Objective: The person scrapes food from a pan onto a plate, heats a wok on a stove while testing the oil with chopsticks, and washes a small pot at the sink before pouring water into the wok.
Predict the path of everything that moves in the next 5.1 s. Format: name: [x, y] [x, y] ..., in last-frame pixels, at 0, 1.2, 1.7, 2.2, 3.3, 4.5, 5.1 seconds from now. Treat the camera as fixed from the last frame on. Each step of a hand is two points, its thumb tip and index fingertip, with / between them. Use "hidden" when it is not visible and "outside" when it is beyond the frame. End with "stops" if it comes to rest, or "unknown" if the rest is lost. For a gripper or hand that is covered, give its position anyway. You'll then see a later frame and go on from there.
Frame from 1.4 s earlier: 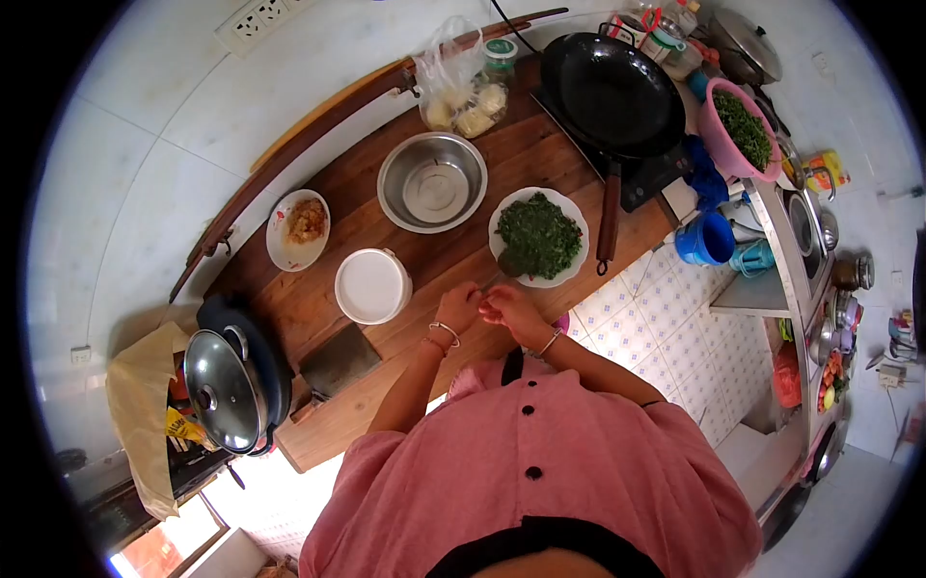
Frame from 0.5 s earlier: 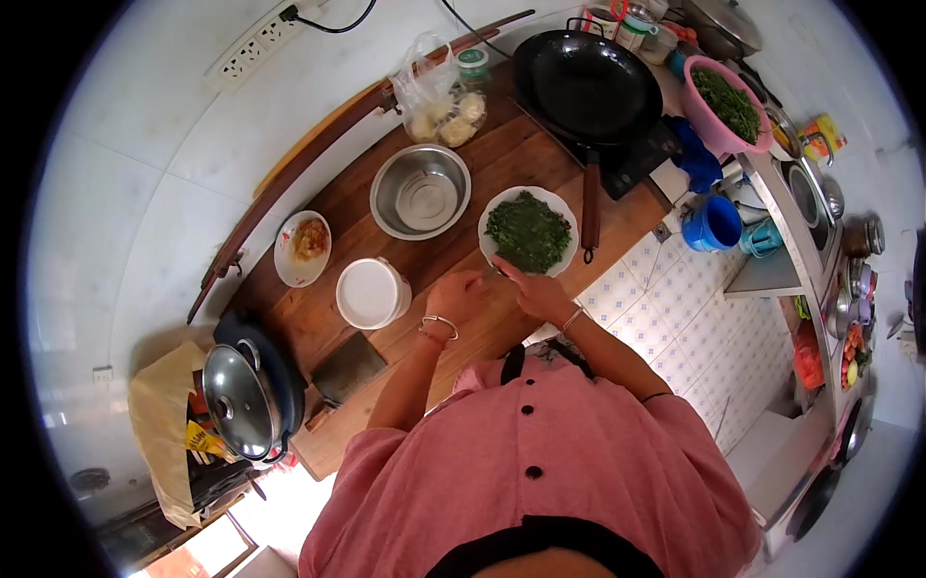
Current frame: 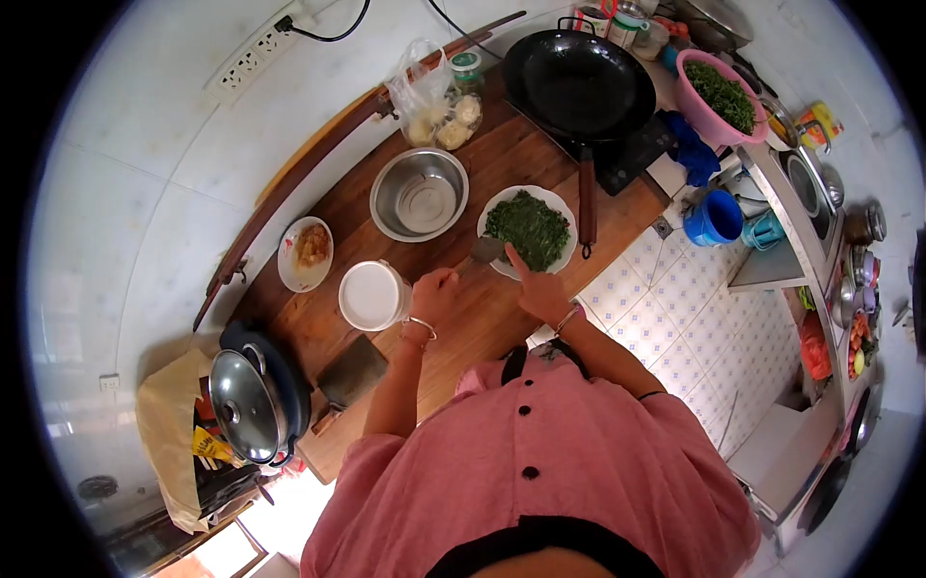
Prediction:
metal spatula: [466, 263] [488, 297] [476, 288] [477, 293] [487, 276] stops
left hand: [455, 275]/[454, 276] [493, 289]/[502, 302] [479, 286]/[490, 298] [479, 290]/[490, 304] [488, 286]/[482, 281] [479, 278]/[471, 277] [480, 284]/[474, 278]
right hand: [528, 288]/[514, 247] [521, 284]/[498, 257] [524, 294]/[515, 252] [529, 296]/[516, 255] [526, 278]/[524, 237] [541, 278]/[523, 250] [537, 277]/[515, 246]

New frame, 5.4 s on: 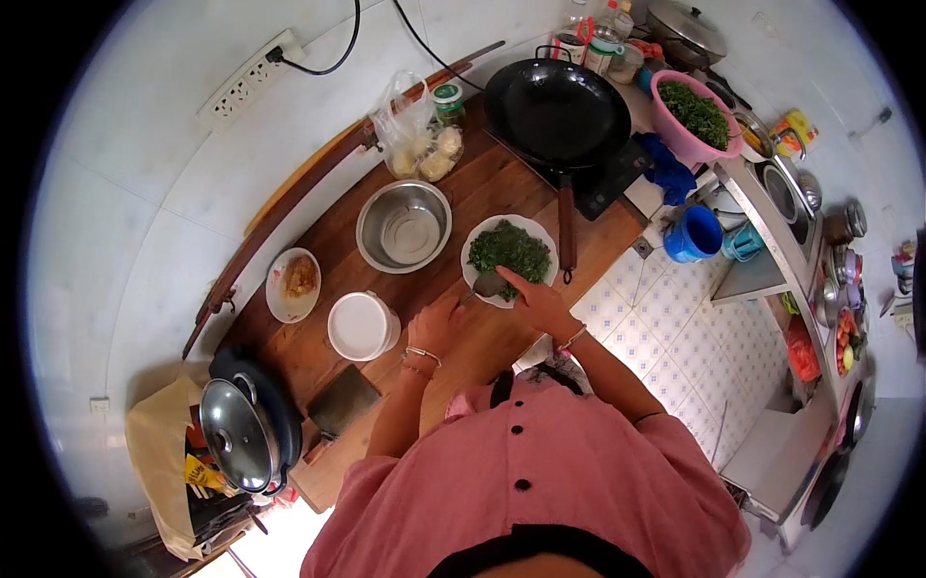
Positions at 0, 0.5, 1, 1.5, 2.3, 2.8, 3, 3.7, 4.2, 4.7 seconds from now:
metal spatula: [466, 298] [478, 269] [539, 219] [640, 119] [636, 70] [621, 62] [613, 66] [595, 60] [577, 56] [564, 45]
left hand: [462, 308]/[453, 308] [480, 277]/[488, 275] [532, 215]/[539, 210] [627, 139]/[622, 134] [579, 179]/[555, 176] [586, 177]/[561, 165] stops
right hand: [521, 301]/[506, 266] [496, 301]/[488, 278] [545, 253]/[545, 220] [651, 117]/[636, 112] [637, 62]/[632, 66] [619, 58]/[615, 63] [609, 62]/[606, 67] [590, 58]/[588, 61] [574, 60]/[570, 63] [561, 47]/[558, 50]

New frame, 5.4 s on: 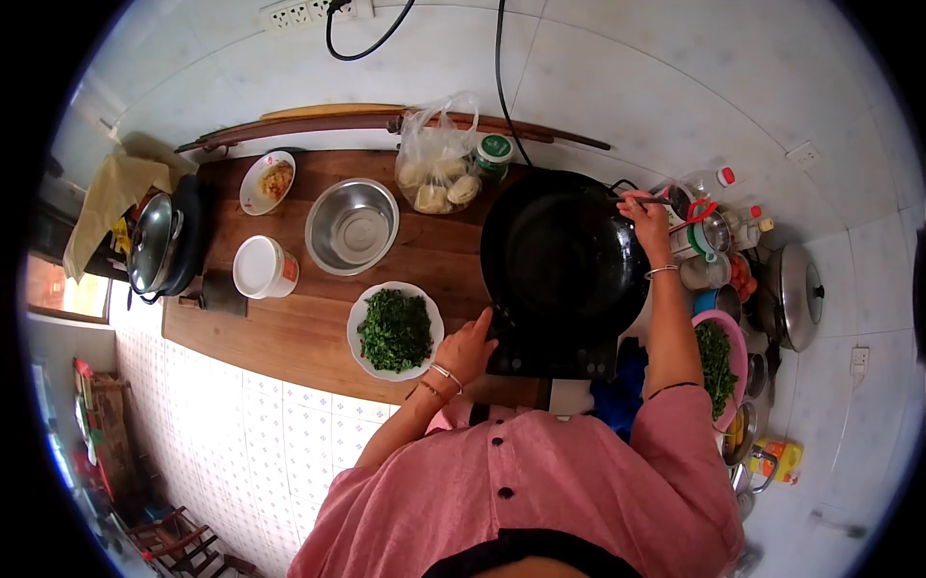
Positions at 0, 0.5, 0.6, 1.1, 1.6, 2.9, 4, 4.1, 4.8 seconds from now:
metal spatula: [628, 199] [615, 202] [604, 210] [601, 186] [584, 175] [532, 220] [544, 276] [556, 276] [569, 298]
right hand: [626, 199]/[620, 199] [610, 199]/[605, 200] [605, 199]/[601, 200] [602, 180]/[599, 183] [585, 169]/[581, 173] [528, 228]/[525, 231] [541, 280]/[534, 285] [548, 284]/[543, 285] [563, 305]/[556, 306]

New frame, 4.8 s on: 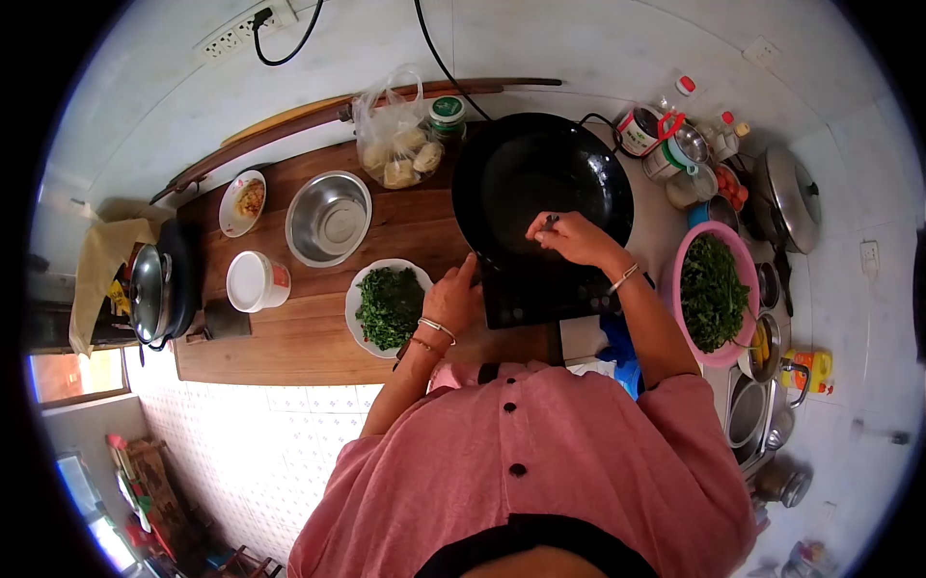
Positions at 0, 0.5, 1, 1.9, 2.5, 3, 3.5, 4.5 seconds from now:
metal spatula: [547, 228] [566, 225] [577, 240] [627, 204] [641, 195] [640, 189] stops
left hand: [481, 288]/[474, 254] [478, 289]/[473, 255] [480, 290]/[473, 255] [484, 292]/[475, 258] [487, 295]/[477, 263] [488, 295]/[477, 262] [489, 297]/[478, 263] [503, 302]/[489, 269]
right hand: [542, 236]/[536, 239] [559, 234]/[553, 239] [568, 242]/[563, 245] [620, 198]/[622, 202] [638, 187]/[639, 190] [643, 181]/[641, 184] [641, 178]/[637, 179] [642, 176]/[639, 177]

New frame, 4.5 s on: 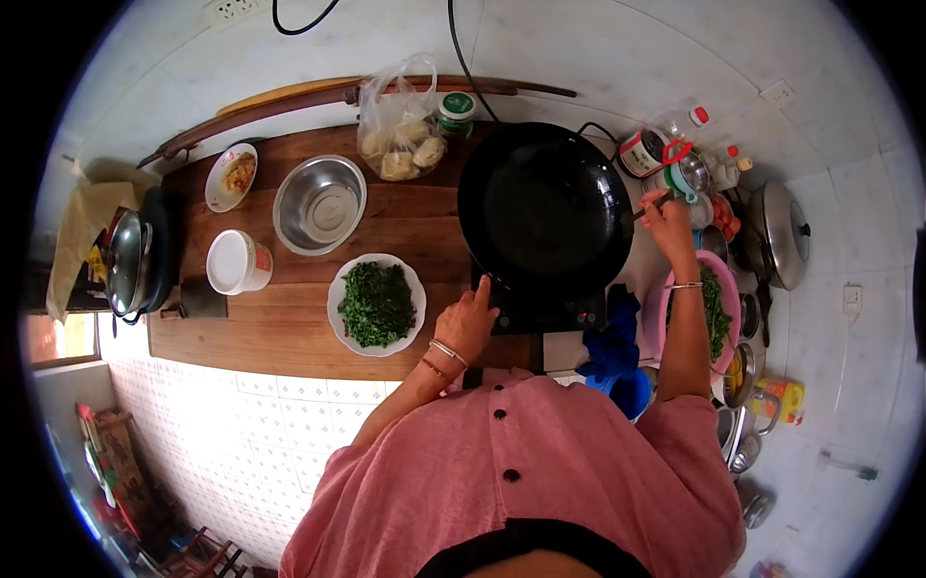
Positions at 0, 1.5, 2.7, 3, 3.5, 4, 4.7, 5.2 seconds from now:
metal spatula: [644, 211] [605, 193] [583, 156] [577, 142] [556, 145] [532, 149] [553, 158] [586, 188]
right hand: [648, 202]/[644, 202] [617, 184]/[613, 182] [588, 148]/[583, 147] [589, 129]/[585, 129] [565, 134]/[561, 135] [533, 139]/[530, 140] [562, 137]/[555, 140] [608, 172]/[605, 173]

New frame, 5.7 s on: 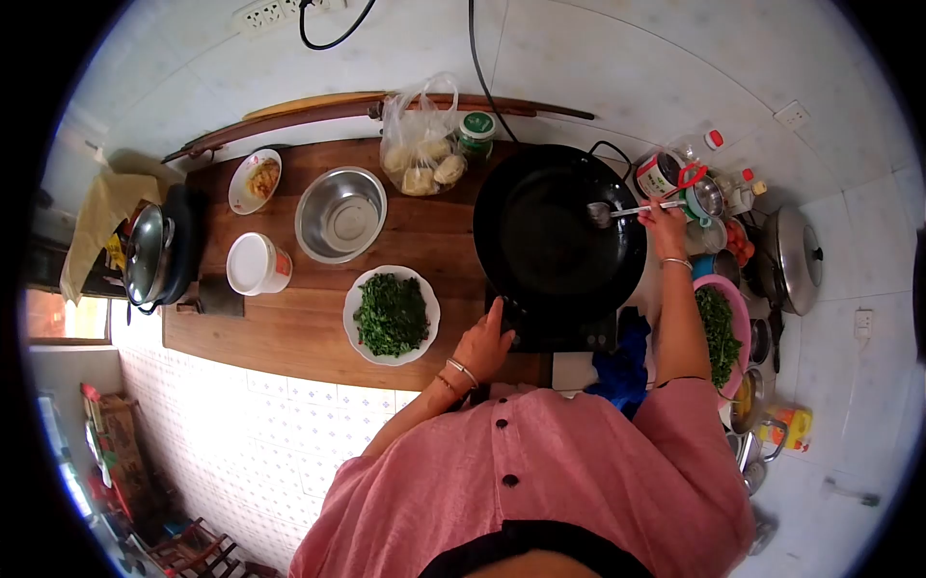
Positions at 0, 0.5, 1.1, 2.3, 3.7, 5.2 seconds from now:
metal spatula: [634, 211] [627, 223] [632, 224] [643, 276] [598, 295] [630, 268]
right hand: [651, 198]/[647, 198] [643, 213]/[640, 213] [651, 212]/[647, 211] [644, 268]/[648, 271] [593, 289]/[603, 293] [649, 265]/[649, 263]

